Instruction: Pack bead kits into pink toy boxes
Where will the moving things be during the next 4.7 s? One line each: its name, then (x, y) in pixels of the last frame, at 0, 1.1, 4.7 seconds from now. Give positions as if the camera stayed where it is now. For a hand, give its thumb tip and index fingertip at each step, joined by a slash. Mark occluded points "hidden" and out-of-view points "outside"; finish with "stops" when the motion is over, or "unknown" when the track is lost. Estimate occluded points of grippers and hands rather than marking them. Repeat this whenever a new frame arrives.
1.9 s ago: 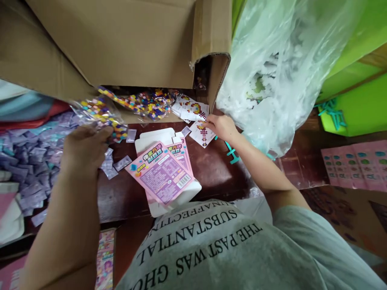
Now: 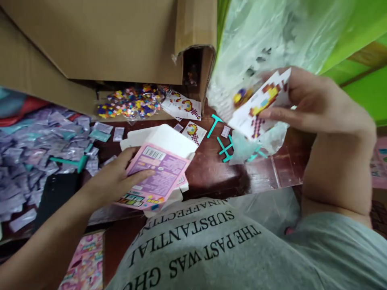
pink toy box: (154, 173) (168, 182) (164, 166)
clear bag of colorful beads: (243, 97) (212, 155) hidden
white pixel pattern card: (261, 105) (190, 153) hidden
left hand: (154, 171)/(149, 154) (164, 177)/(163, 162) (158, 175)/(138, 164)
right hand: (248, 120)/(237, 102) (174, 139)/(180, 138) unknown

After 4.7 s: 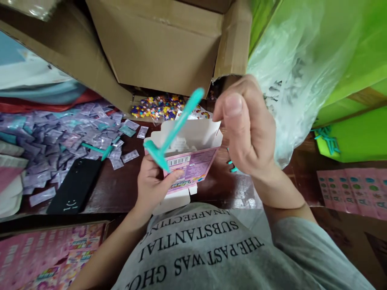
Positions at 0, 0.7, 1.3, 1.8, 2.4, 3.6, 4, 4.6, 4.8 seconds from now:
pink toy box: (189, 161) outside (103, 184) (162, 166) (208, 185) (206, 188) (334, 151) hidden hidden
pink toy box: (178, 192) (178, 192) (178, 192) (178, 192) (178, 192) (178, 192) (178, 192) (188, 163) (174, 167)
teal T-shaped plastic tool: (174, 131) (132, 113) (111, 104) (176, 160) hidden hidden hidden hidden hidden
left hand: (182, 168)/(164, 157) (41, 204)/(23, 206) unknown
right hand: (237, 98)/(216, 122) (109, 130)/(111, 130) (125, 117)/(121, 113) (190, 164)/(181, 139) (226, 179)/(225, 165) (219, 182)/(217, 174) (356, 167)/(364, 145) (375, 130)/(352, 133) (172, 158)/(163, 151)

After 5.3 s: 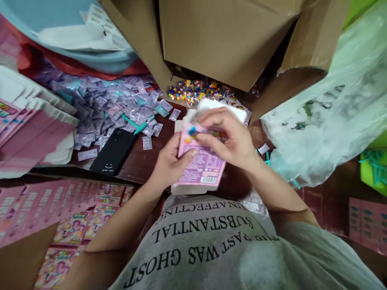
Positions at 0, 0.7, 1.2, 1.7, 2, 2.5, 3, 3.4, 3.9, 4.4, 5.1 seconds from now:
pink toy box: (201, 160) (240, 162) (241, 165) (228, 168) (190, 163) (199, 159) (192, 157) (192, 157) (192, 157) (189, 166) (195, 157)
teal T-shaped plastic tool: (134, 125) (134, 125) (134, 125) (134, 125) (134, 125) (134, 125) (160, 116) (185, 107) (199, 110) stops
white pixel pattern card: (217, 113) (217, 113) (217, 113) (217, 113) (211, 108) (195, 105) (217, 110) (240, 114) (259, 141) (247, 144) (303, 117)
clear bag of colorful beads: hidden hidden hidden hidden hidden hidden (202, 95) (227, 107) (241, 132) (238, 136) (309, 124)
left hand: (196, 152)/(190, 132) (213, 143)/(211, 141) (221, 144)/(216, 144) (212, 149)/(203, 146) (168, 151)/(157, 148) (196, 170)/(199, 153) (145, 119)/(144, 113) (181, 117)/(176, 106) (195, 122)/(190, 99) (195, 159)/(193, 140) unknown
right hand: (202, 136)/(205, 125) (241, 151)/(238, 145) (242, 148)/(241, 149) (224, 121)/(224, 116) (213, 102)/(213, 101) (193, 109)/(194, 96) (215, 109)/(217, 107) (245, 115)/(241, 115) (260, 136)/(255, 136) (245, 144)/(247, 141) (305, 112)/(305, 112)

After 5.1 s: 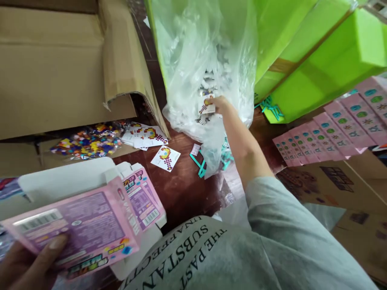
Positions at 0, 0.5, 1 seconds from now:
pink toy box: (114, 223) (114, 213) (178, 196)
white pixel pattern card: (208, 105) (232, 98) (195, 120)
clear bag of colorful beads: (202, 116) (238, 79) (201, 99)
right hand: (206, 100)/(207, 100) (231, 88)/(233, 83) (195, 113)/(197, 103)

